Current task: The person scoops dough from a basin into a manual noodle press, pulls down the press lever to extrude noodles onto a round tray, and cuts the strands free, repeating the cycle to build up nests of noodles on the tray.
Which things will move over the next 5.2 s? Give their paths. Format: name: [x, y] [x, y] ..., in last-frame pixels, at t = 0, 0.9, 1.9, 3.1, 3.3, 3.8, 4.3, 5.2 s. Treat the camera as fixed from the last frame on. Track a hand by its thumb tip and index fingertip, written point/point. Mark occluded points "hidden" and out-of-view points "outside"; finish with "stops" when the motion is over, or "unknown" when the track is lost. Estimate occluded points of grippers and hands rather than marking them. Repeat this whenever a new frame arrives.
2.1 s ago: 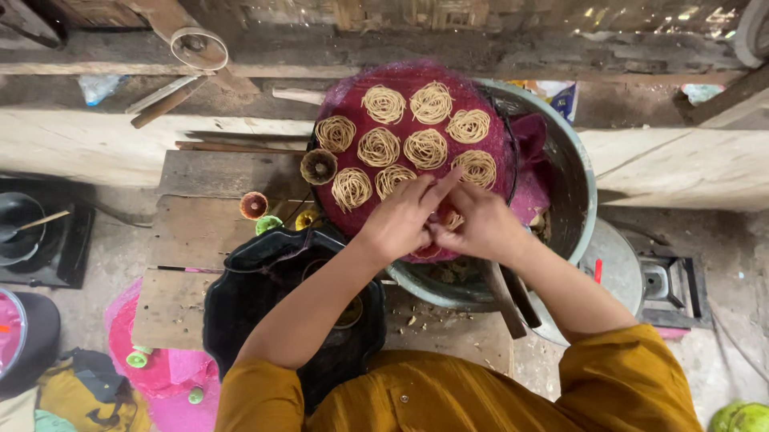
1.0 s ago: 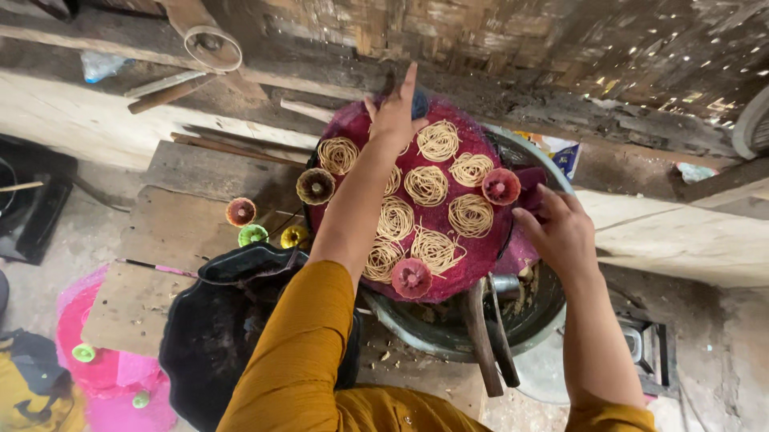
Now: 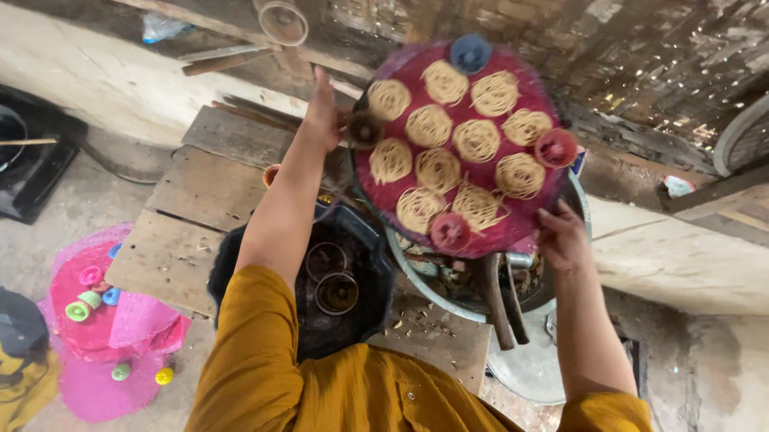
round tray of noodle nests: [457, 150] [286, 33] outside [100, 113] [69, 108] [108, 127] [148, 154] [159, 213]
orange-brown plastic mold cups: [272, 175] [272, 175] [222, 174] [13, 223] [13, 223] [13, 223] [13, 223] [139, 239]
green plastic mold cups: [279, 198] [279, 198] [279, 198] [279, 198] [279, 198] [279, 198] [279, 198] [233, 231]
left hand: [321, 48]/[338, 68] [166, 90]/[231, 85] outside/[16, 147] [141, 178]/[176, 161] [125, 176]/[158, 158] [174, 191]/[196, 176] [205, 208]/[220, 196] [237, 231]/[218, 223]
right hand: [540, 207]/[539, 186] [472, 114]/[476, 87] [272, 204]/[282, 162] [268, 212]/[273, 197] [253, 162]/[260, 148] [298, 144]/[320, 143] [316, 173]/[337, 169] [296, 195]/[297, 173]

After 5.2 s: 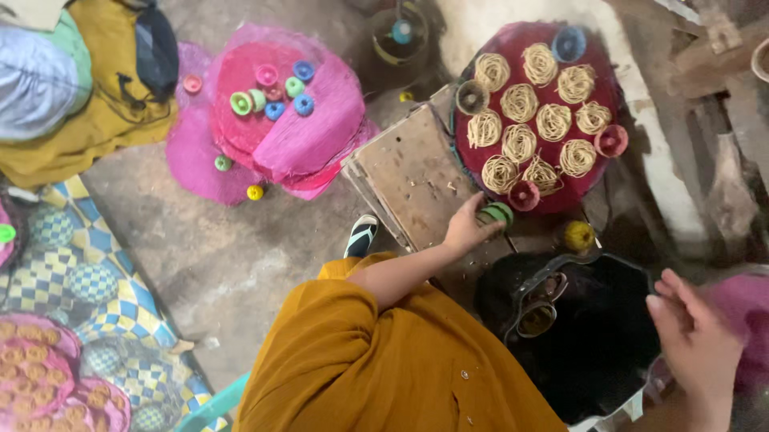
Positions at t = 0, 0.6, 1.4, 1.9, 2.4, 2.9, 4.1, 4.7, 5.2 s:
orange-brown plastic mold cups: [487, 222] [500, 236] [511, 247] stops
green plastic mold cups: [497, 214] [509, 227] [516, 229] stops
dark woven lattice tray: hidden hidden [405, 226] [411, 232] [413, 237] [322, 264] [617, 326] hidden hidden
dark red round mesh liner: [318, 178] [318, 178] [318, 178] [318, 178] [318, 178] [318, 178] [318, 178] [335, 186] [335, 182]
left hand: [506, 222]/[483, 189] [523, 232]/[507, 203] [391, 213]/[381, 214] [409, 211]/[379, 210] [405, 209]/[405, 206] [257, 227]/[258, 227] [546, 297]/[544, 270] [321, 192]/[311, 183] [318, 176]/[313, 188]
right hand: [650, 296]/[668, 274] [634, 377]/[646, 364] [472, 398]/[481, 392] unknown

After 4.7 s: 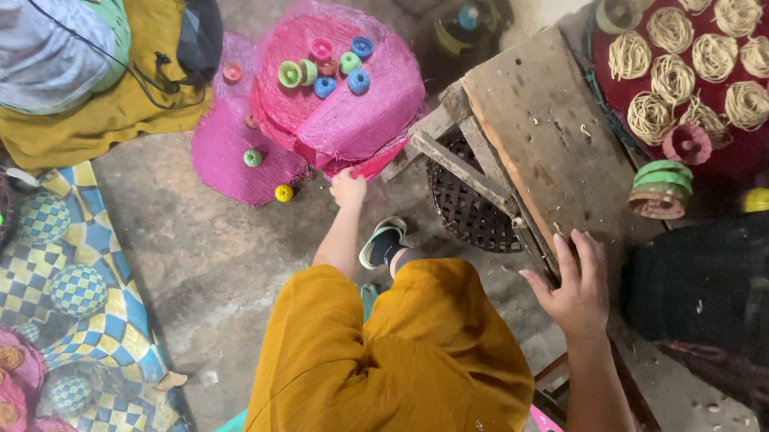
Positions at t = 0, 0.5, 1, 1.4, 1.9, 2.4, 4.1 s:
dark red round mesh liner: [379, 162] [375, 164] [348, 155] [333, 95] [318, 131] [278, 31] outside
pink round mesh liner: [367, 110] [367, 110] [368, 111] [345, 79] [324, 116] [351, 125] [320, 168]
left hand: [363, 165]/[350, 156] [358, 152]/[347, 173] [356, 132]/[352, 139] [311, 97]/[310, 102] [271, 115]/[268, 120] [329, 38]/[313, 21] [314, 123]/[295, 88]
right hand: [523, 270]/[559, 237] [520, 280]/[560, 247] [513, 281]/[557, 245] [514, 275]/[556, 239] [513, 266]/[553, 225] [505, 258]/[559, 208] outside

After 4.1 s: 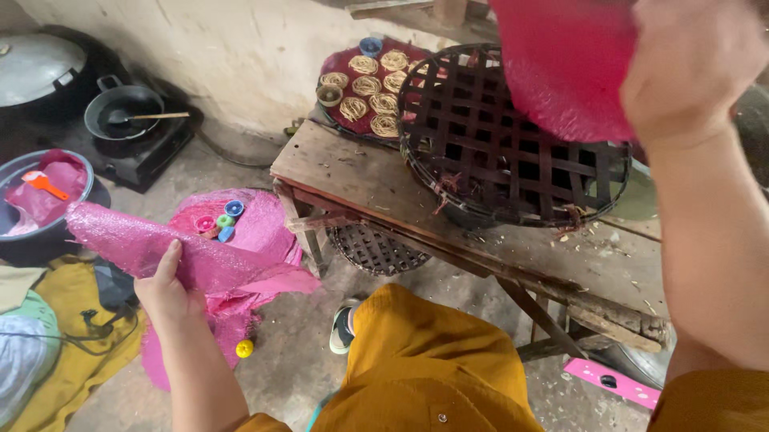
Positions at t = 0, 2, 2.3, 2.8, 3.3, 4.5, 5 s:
dark woven lattice tray: [514, 134] [514, 134] [514, 134] [514, 134] [499, 155] [508, 120] [508, 120]
dark red round mesh liner: [567, 66] [506, 146] [506, 146] [506, 146] [493, 153] [501, 121] [501, 121]
pink round mesh liner: [180, 254] [246, 244] [247, 246] [269, 240] stops
wooden noodle press lever with plunger: hidden hidden hidden [691, 147] [681, 177] [668, 144] [609, 132]
dark noodle press handle with metal barrel: hidden hidden hidden [726, 155] [720, 187] [621, 153] [577, 159]
left hand: [179, 245]/[155, 233] [255, 206]/[252, 201] [300, 208]/[252, 184] [288, 150]/[265, 125] [392, 154]/[367, 116] [567, 50]/[567, 33] [426, 50]/[479, 15]

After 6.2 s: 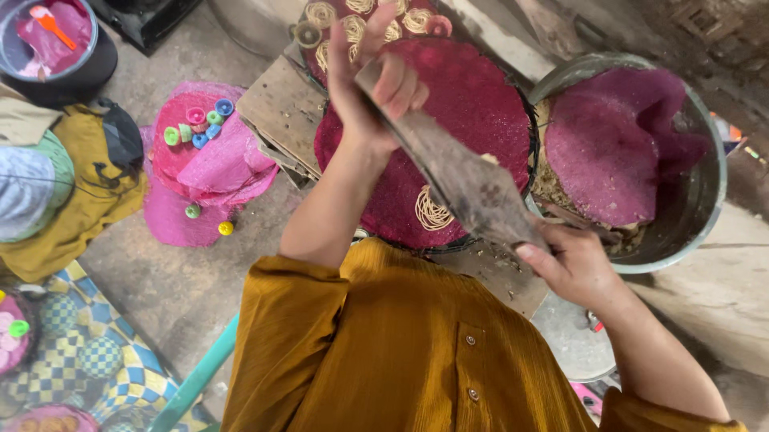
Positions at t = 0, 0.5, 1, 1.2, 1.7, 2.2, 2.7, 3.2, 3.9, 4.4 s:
wooden noodle press lever with plunger: [471, 186] [487, 213] [478, 213] [505, 191] [734, 162] [731, 248] [629, 192] [569, 206] [565, 215] [557, 210]
dark noodle press handle with metal barrel: [440, 196] hidden hidden hidden [651, 160] [589, 211] [552, 106] [519, 118] [481, 142] [476, 145]
long wooden spatula: [580, 222] [580, 222] [580, 222] [580, 222] [580, 222] [580, 222] [580, 222] [619, 242] [658, 263] [645, 272]
left hand: [335, 32]/[392, 18] [434, 119]/[474, 134] [451, 180]/[454, 200] [440, 185]/[434, 175] [632, 146]/[615, 144] [582, 213]/[580, 209] [587, 153]/[610, 118] [563, 159]/[571, 130] [515, 182]/[530, 157] [508, 185]/[524, 153]
right hand: [525, 252]/[533, 232] [530, 278]/[528, 253] [517, 273]/[525, 246] [538, 260]/[542, 239] [712, 145]/outside [732, 241]/outside [657, 246]/[672, 223] [521, 201]/[518, 186] [634, 262]/[635, 273] [612, 267]/[604, 263]

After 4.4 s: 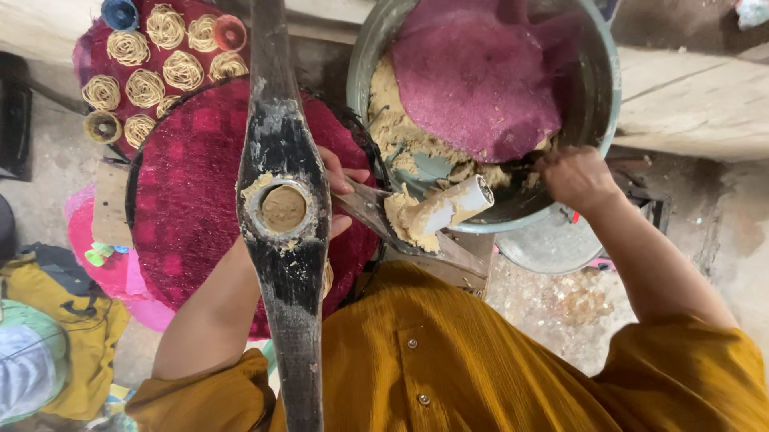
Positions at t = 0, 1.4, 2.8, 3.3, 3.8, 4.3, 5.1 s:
wooden noodle press lever with plunger: [411, 223] [411, 215] [448, 180] [444, 174] [440, 181] [444, 183] [450, 149]
dark noodle press handle with metal barrel: [284, 209] [373, 163] [440, 101] [430, 89] [426, 100] [445, 103] [431, 77]
long wooden spatula: [577, 166] [583, 150] [641, 69] [706, 84] [658, 104] [630, 108] [560, 108]
left hand: [353, 218]/[337, 190] [395, 187]/[395, 164] [438, 131]/[430, 115] [426, 112]/[420, 99] [430, 121]/[422, 106] [446, 132]/[433, 123] [432, 86]/[429, 68]
right hand: [546, 172]/[539, 169] [606, 167]/[593, 145] [545, 104]/[563, 100] [619, 77]/[650, 69] [542, 117]/[543, 110] [520, 126]/[536, 124] [547, 108]/[572, 99]

